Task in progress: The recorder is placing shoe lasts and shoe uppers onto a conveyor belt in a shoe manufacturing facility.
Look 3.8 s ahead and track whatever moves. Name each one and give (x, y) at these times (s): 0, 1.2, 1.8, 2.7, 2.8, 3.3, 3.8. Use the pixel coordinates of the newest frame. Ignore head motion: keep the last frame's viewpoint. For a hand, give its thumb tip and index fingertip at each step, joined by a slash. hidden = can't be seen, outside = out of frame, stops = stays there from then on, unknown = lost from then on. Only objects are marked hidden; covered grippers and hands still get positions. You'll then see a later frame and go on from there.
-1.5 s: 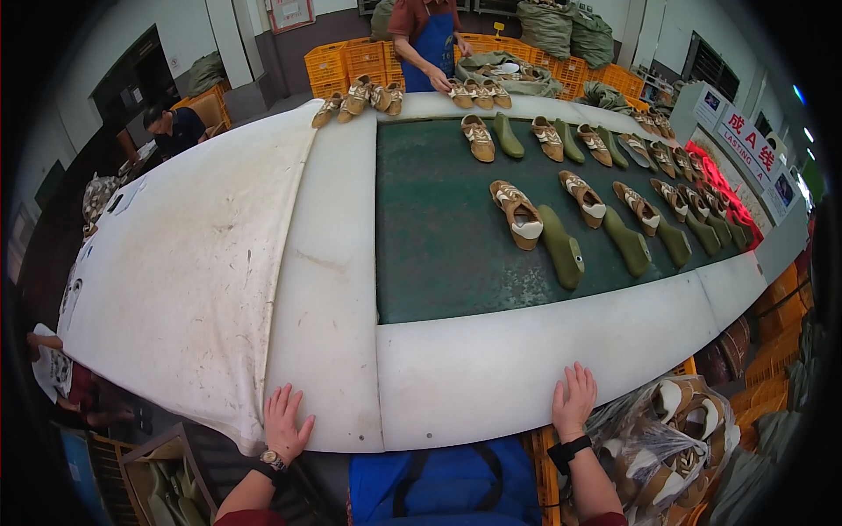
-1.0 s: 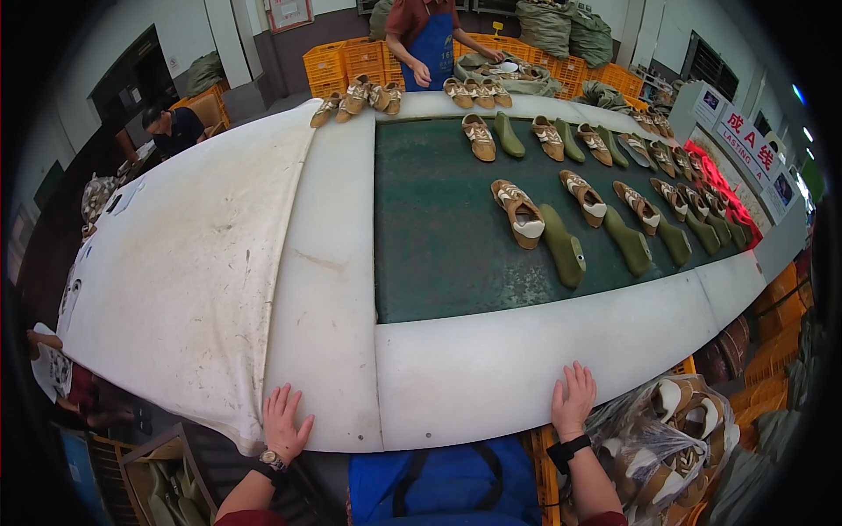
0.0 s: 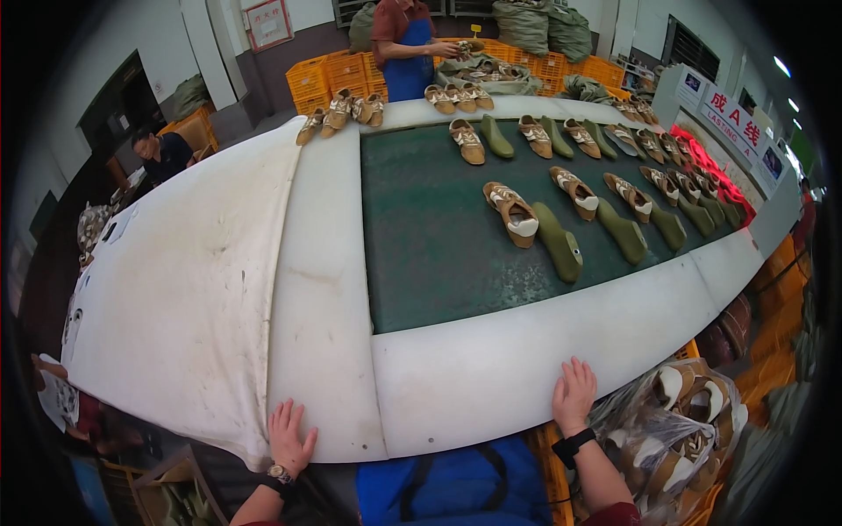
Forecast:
left hand: (315, 433)/(300, 409) outside outside/(498, 516) (261, 408)/(243, 388) stops
right hand: (563, 382)/(566, 366) (564, 371)/(567, 357) (558, 375)/(561, 360) (546, 382)/(551, 367) (548, 383)/(552, 369) (549, 384)/(553, 369) (542, 384)/(547, 369)

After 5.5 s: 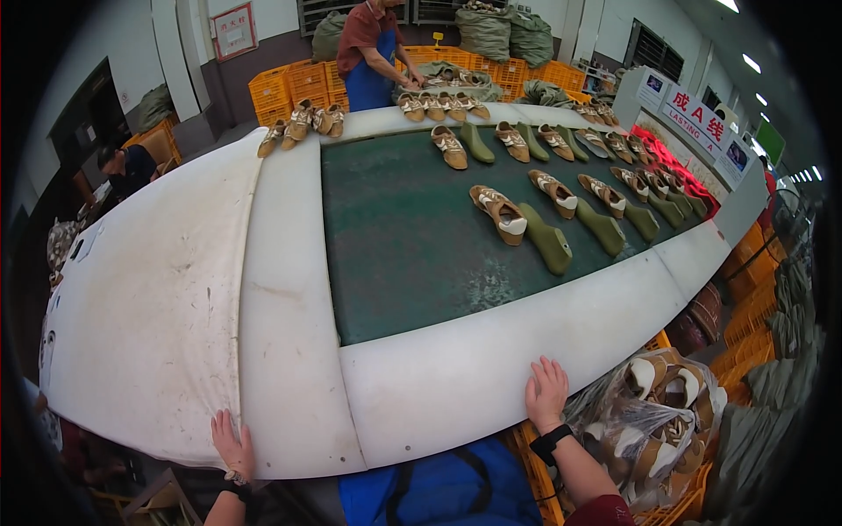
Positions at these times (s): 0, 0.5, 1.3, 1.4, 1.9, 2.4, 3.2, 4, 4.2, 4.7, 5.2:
left hand: (243, 431)/(225, 413) (237, 425)/(222, 407) (361, 423)/(327, 399) (374, 416)/(342, 391) (385, 419)/(356, 393) (368, 433)/(342, 407) (339, 432)/(320, 407) (344, 431)/(325, 405) (343, 431)/(324, 405) (340, 433)/(321, 408) (345, 437)/(327, 413)

